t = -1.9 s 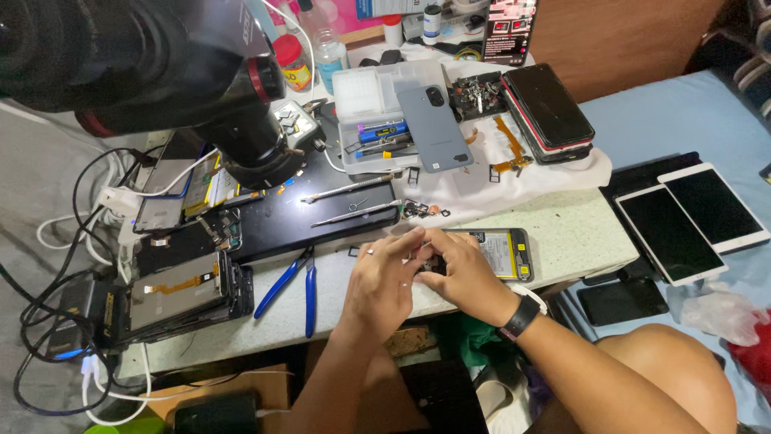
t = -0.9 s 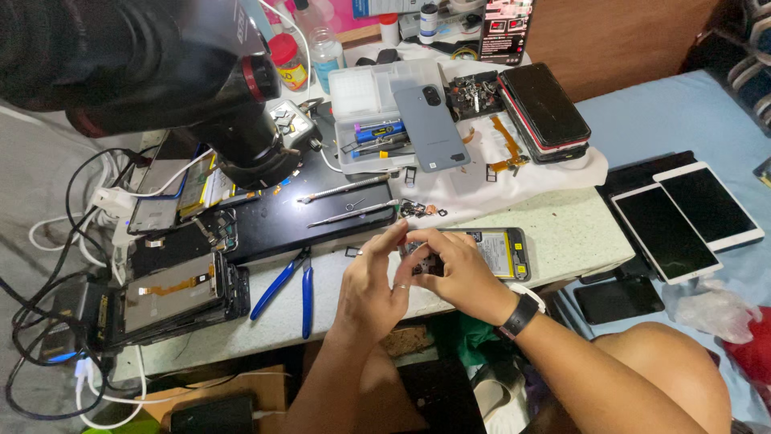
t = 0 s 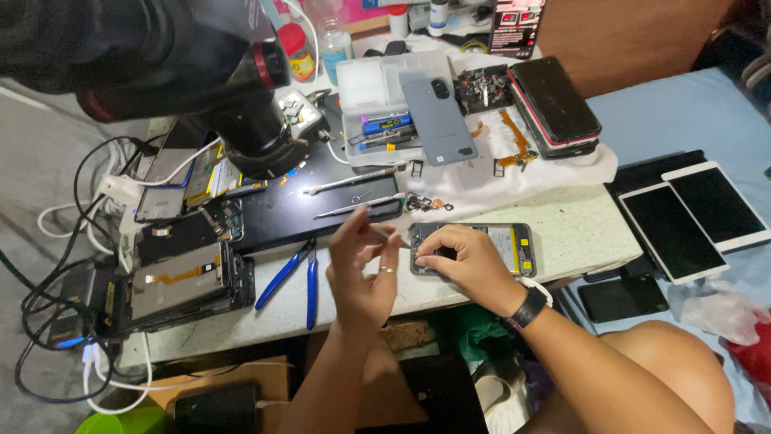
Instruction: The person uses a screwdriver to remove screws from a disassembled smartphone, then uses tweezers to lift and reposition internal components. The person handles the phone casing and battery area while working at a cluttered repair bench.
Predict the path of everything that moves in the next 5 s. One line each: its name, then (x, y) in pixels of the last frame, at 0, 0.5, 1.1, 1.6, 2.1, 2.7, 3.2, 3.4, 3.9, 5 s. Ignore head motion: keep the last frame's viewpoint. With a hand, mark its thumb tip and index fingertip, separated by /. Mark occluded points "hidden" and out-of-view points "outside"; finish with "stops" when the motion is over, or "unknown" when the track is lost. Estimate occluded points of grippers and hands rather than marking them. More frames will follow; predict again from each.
red-capped precision screwdriver: (384, 235) (383, 234) (383, 236) (393, 246) (396, 253) (395, 246) (376, 236) (373, 228) (387, 228) (401, 242)
left hand: (397, 240)/(365, 210) (399, 236)/(354, 211) (390, 234)/(351, 211) (398, 242)/(371, 212) (404, 245)/(377, 218) (397, 242)/(371, 212) (381, 236)/(347, 213) (384, 229)/(347, 208) (398, 234)/(371, 213) (411, 241)/(402, 219)
right hand: (422, 260)/(425, 254) (432, 256)/(428, 244) (432, 258)/(428, 236) (575, 68)/(562, 43) (555, 31)/(518, 25) (539, 70)/(533, 45) (464, 283)/(449, 233) (463, 287)/(446, 232) (464, 285)/(443, 225) (463, 284)/(442, 222)

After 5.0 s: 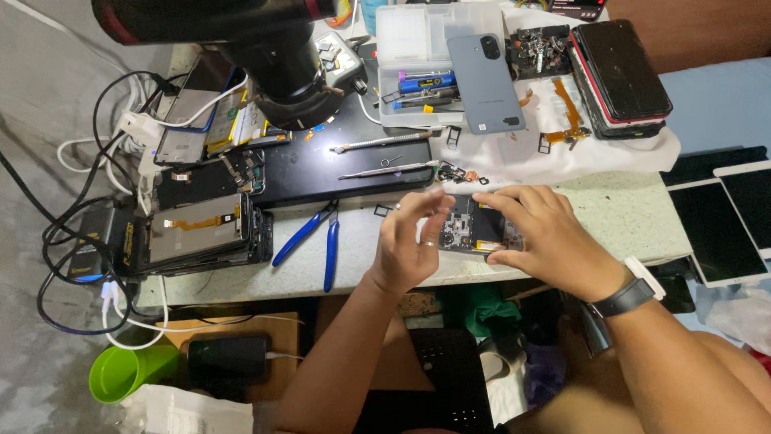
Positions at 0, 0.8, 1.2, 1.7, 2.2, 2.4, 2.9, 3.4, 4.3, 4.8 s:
red-capped precision screwdriver: (434, 213) (427, 196) (442, 202) hidden hidden hidden hidden hidden hidden (439, 202)
left hand: (443, 213)/(440, 188) (445, 200)/(430, 167) (448, 210)/(445, 178) (462, 214)/(464, 196) (452, 207)/(460, 188) (456, 212)/(462, 188) (463, 208)/(449, 187) (448, 212)/(459, 186) (458, 213)/(455, 183) (454, 207)/(447, 173)
right hand: (493, 265)/(479, 196) (493, 266)/(477, 211) (466, 264)/(456, 224) (499, 222)/(492, 184) (647, 7)/outside outside (482, 237)/(472, 204) (463, 245)/(459, 219) stops

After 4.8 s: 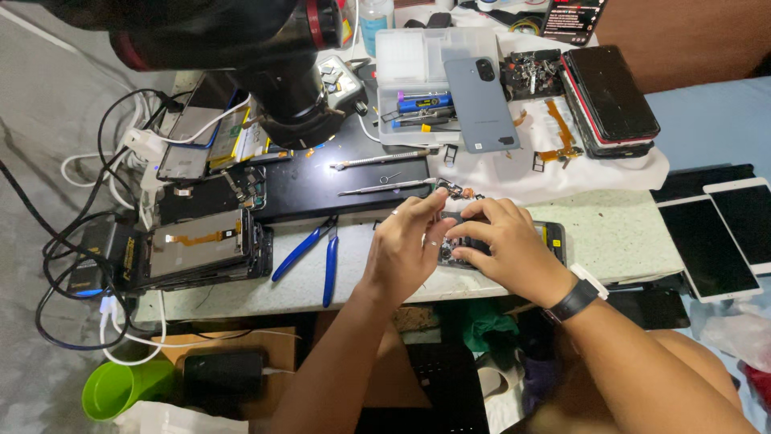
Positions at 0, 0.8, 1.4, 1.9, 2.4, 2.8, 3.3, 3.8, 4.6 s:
red-capped precision screwdriver: (435, 217) (425, 209) (427, 203) (435, 200) hidden hidden hidden hidden hidden
left hand: (450, 222)/(443, 189) (431, 207)/(397, 177) (433, 204)/(400, 174) (438, 206)/(428, 180) (441, 210)/(440, 179) (441, 218)/(448, 180) (447, 219)/(461, 182) (449, 215)/(457, 184) (450, 207)/(457, 179)
right hand: (457, 258)/(453, 238) (468, 230)/(469, 225) (472, 226)/(461, 219) (453, 263)/(455, 222) stops

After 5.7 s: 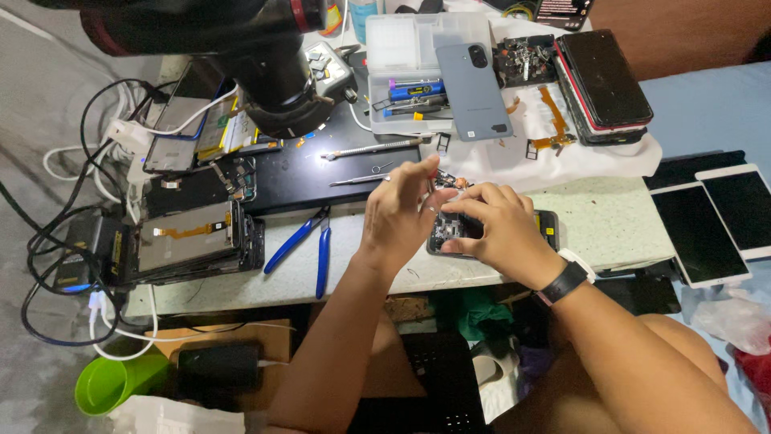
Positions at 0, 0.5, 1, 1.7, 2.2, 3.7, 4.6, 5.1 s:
red-capped precision screwdriver: (431, 188) (431, 193) (438, 187) (427, 186) (405, 187) hidden (486, 175) (485, 170)
left hand: (444, 194)/(435, 160) (448, 199)/(431, 163) (442, 196)/(436, 160) (442, 191)/(418, 156) (419, 184)/(376, 156) (479, 199)/(510, 165) (481, 193)/(507, 154) (476, 189)/(508, 148)
right hand: (444, 253)/(448, 213) (449, 241)/(451, 215) (451, 233)/(450, 213) (449, 229)/(447, 214) (438, 220)/(441, 215) (476, 268)/(478, 209) (487, 271)/(482, 217) (486, 269)/(481, 217)

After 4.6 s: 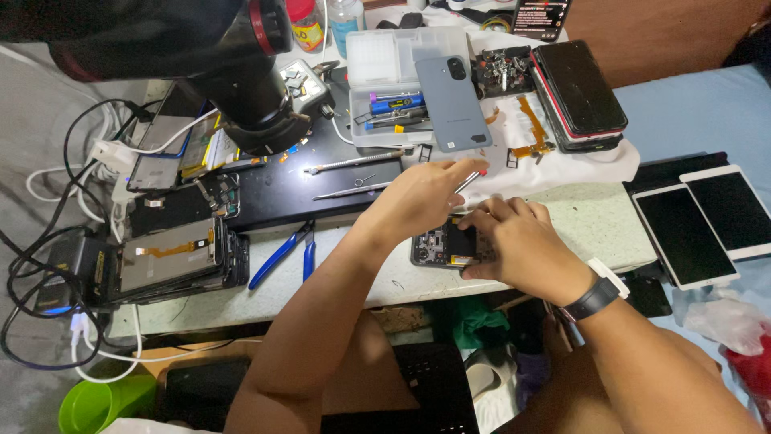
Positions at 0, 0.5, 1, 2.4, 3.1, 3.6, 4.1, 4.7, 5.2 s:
red-capped precision screwdriver: (465, 183) (463, 179) (465, 189) (358, 215) (365, 211) (367, 207) (397, 199) hidden hidden
left hand: (461, 201)/(484, 162) (456, 197)/(484, 157) (456, 206)/(482, 170) (364, 218)/(320, 196) (369, 216)/(326, 196) (375, 210)/(340, 185) (403, 206)/(384, 178) (416, 212)/(425, 184) (424, 201)/(419, 181)
right hand: (469, 278)/(463, 225) (468, 276)/(463, 224) (469, 280)/(462, 226) (417, 231)/(422, 226) (409, 215)/(408, 220) (430, 254)/(433, 211) (439, 276)/(430, 220) stops

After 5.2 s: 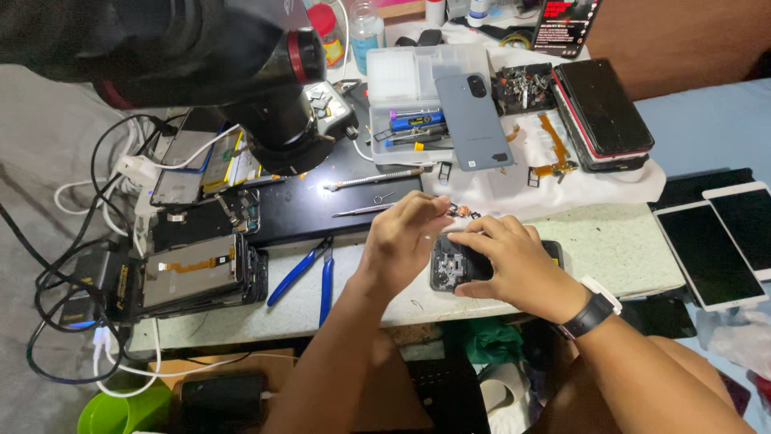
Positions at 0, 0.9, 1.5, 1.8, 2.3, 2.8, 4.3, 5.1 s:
red-capped precision screwdriver: hidden hidden hidden hidden (441, 224) (437, 225) (408, 239) (413, 254)
left hand: (447, 219)/(444, 201) (453, 229)/(447, 205) (444, 232)/(440, 208) (440, 228)/(441, 206) (441, 229)/(442, 202) (444, 234)/(437, 202) (415, 247)/(392, 218) (420, 257)/(395, 234)
right hand: (460, 294)/(452, 239) (453, 265)/(452, 240) (452, 261)/(450, 246) (453, 260)/(449, 244) (452, 257)/(448, 242) (453, 255)/(450, 241) (467, 304)/(450, 232) (468, 296)/(460, 212)

